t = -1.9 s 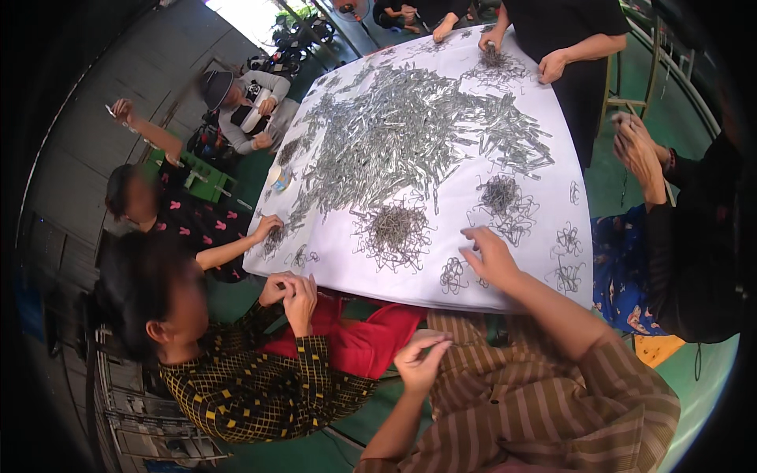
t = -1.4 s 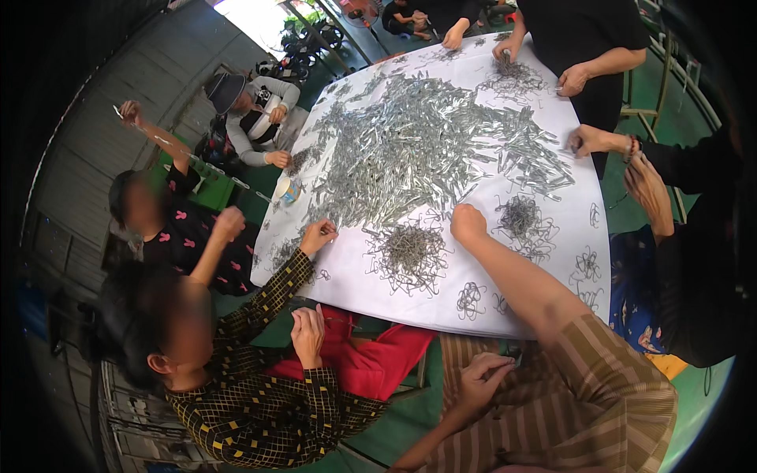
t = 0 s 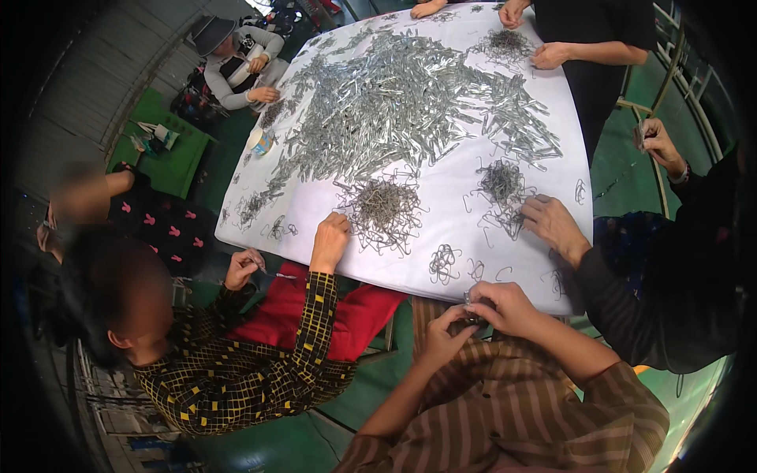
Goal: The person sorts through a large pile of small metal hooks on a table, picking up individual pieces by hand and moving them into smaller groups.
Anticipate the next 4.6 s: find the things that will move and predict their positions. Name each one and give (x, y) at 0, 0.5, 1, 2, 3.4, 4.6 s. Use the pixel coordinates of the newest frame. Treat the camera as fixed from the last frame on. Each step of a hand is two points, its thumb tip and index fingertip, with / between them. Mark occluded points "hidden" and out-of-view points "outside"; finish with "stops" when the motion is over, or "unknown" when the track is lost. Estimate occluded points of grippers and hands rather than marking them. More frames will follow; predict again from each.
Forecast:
tangled pile of wire hooks: (383, 209) (377, 206) (373, 201) (363, 217) (363, 217) (373, 212)
left hand: (474, 327)/(472, 311) (424, 225)/(408, 200) (417, 196)/(403, 178) (442, 207)/(434, 192) (404, 189)/(387, 182) (399, 226)/(400, 220)

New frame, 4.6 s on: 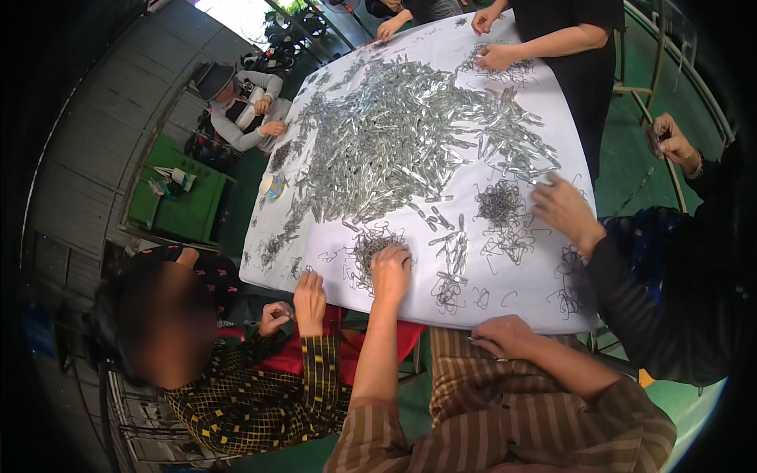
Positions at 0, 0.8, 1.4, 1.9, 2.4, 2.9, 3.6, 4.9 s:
left hand: (407, 259)/(407, 253) (403, 239)/(403, 234) (382, 224)/(378, 224) (421, 269)/(420, 267) (402, 242)/(401, 243) (423, 254)/(423, 252) (461, 332)/(460, 331) (465, 341)/(465, 339)
right hand: (479, 343)/(477, 336) (479, 344)/(478, 337) (479, 343)/(477, 337) (480, 346)/(479, 339) (480, 344)/(478, 338) (480, 342)/(479, 336) (480, 339)/(481, 331) (484, 322)/(481, 315)

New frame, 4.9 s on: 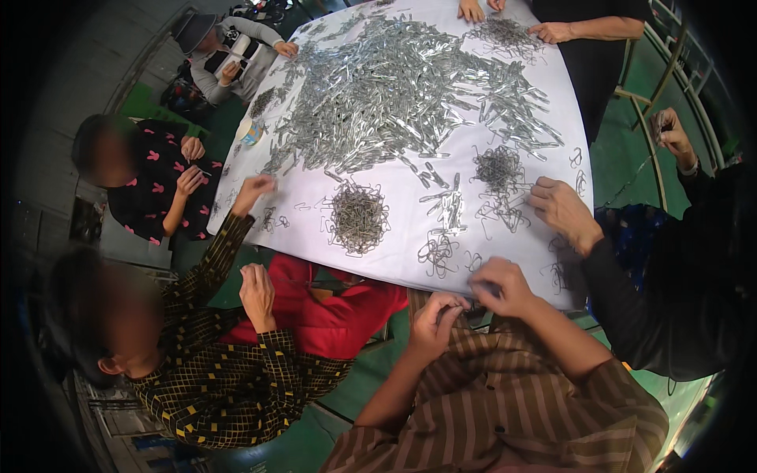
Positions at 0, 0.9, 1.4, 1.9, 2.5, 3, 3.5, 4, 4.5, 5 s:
chain of metal clips and wire hooks: (466, 306) (463, 286) (468, 282) (471, 286) (467, 296) (468, 291) (463, 296) (468, 303) (460, 295) (462, 283)
flat silver metal clip: (471, 287) (460, 260) (468, 277) (471, 282) (467, 294) (466, 287) (463, 295) hidden hidden hidden
flat silver metal clip: hidden hidden hidden hidden hidden hidden hidden (458, 220) (459, 244) (459, 272)
left hand: (454, 308)/(455, 306) (463, 298)/(461, 295) (383, 258)/(363, 246) (355, 243)/(355, 239) (375, 251)/(374, 251) (440, 282)/(436, 279) (453, 289)/(451, 284) (455, 303)/(456, 300) (453, 291)/(452, 289) (457, 290)/(455, 287)
right hand: (477, 289)/(475, 282) (459, 276)/(467, 274) (468, 292)/(477, 289) (471, 299)/(480, 294) (469, 307)/(477, 301) (468, 304)/(475, 297) (469, 306)/(474, 298) (468, 222)/(466, 216) (454, 243)/(456, 240) (458, 268)/(462, 262)

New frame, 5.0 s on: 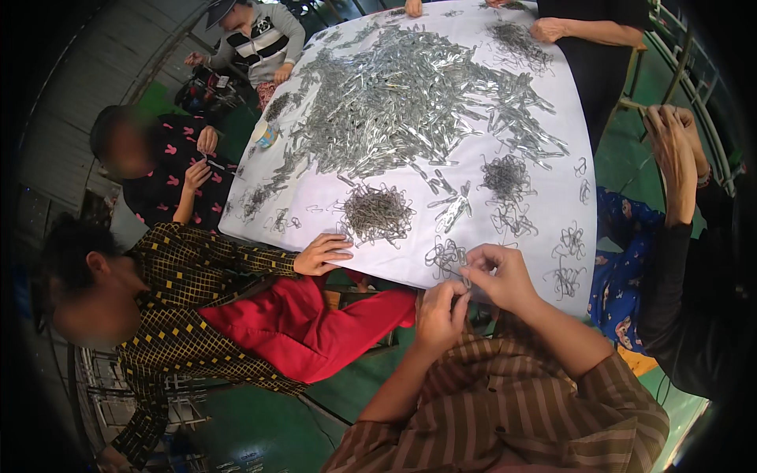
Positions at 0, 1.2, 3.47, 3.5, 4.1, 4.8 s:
left hand: (461, 294)/(459, 290) (413, 258)/(412, 257) (389, 255)/(390, 251) (386, 251)/(386, 247) (387, 240)/(387, 239) (447, 275)/(448, 271)
right hand: (462, 271)/(467, 265) (473, 293)/(477, 286) (472, 285)/(476, 278) (472, 286)/(477, 278) (471, 290)/(475, 285) (464, 293)/(467, 285)

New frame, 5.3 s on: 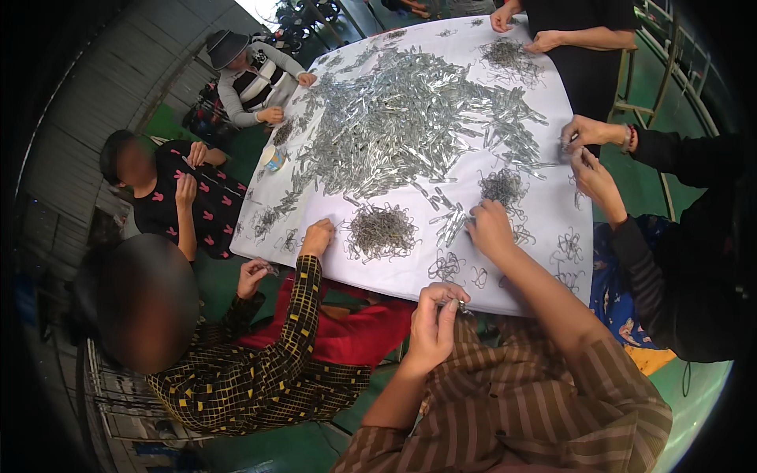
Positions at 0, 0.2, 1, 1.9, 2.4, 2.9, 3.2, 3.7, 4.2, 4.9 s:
chain of metal clips and wire hooks: (462, 307) (463, 311) (469, 287) (468, 284) (464, 284) (455, 285) (453, 287) (452, 288) (450, 293) (295, 367)
flat silver metal clip: (465, 225) (464, 220) (465, 256) (468, 281) (462, 280) (454, 280) (453, 282) (453, 283) (450, 291) hidden
left hand: (452, 301)/(452, 295) (454, 306)/(452, 302) (466, 296)/(464, 291) (390, 257)/(390, 257) (391, 261)/(389, 261) (385, 267)/(384, 271) (385, 262)/(383, 266) (439, 287)/(435, 286) (441, 283)/(439, 280) (90, 375)/(99, 352)
right hand: (471, 221)/(475, 216) (472, 221)/(470, 217) (465, 274)/(471, 269) (470, 295)/(473, 290) (466, 295)/(470, 290) (458, 296)/(462, 293) (457, 294)/(461, 292) (457, 296)/(461, 293) (457, 305)/(459, 300) (489, 302)/(471, 271)

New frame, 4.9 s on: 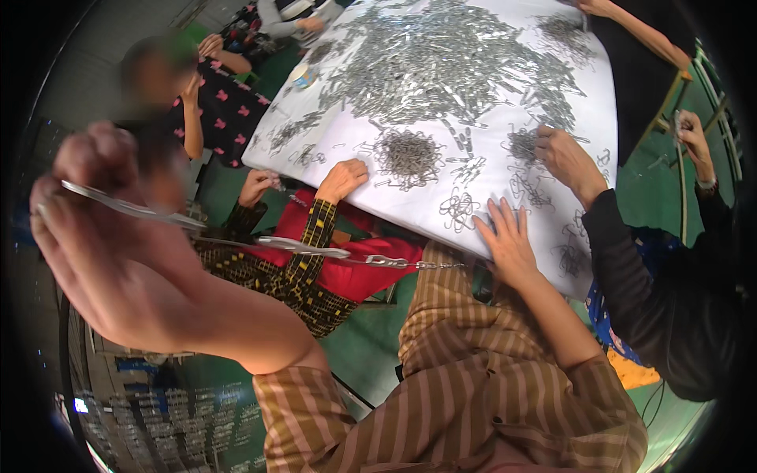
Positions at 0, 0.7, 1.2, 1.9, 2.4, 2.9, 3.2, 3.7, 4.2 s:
chain of metal clips and wire hooks: (278, 242) (149, 391) (184, 450) outside outside hidden hidden hidden hidden
left hand: (55, 219)/(71, 186) (68, 385)/(68, 383) (102, 449)/(104, 448) unknown
right hand: (490, 257)/(480, 219) (499, 245)/(480, 207) (502, 240)/(483, 201) (505, 232)/(487, 197) (510, 229)/(490, 197) stops

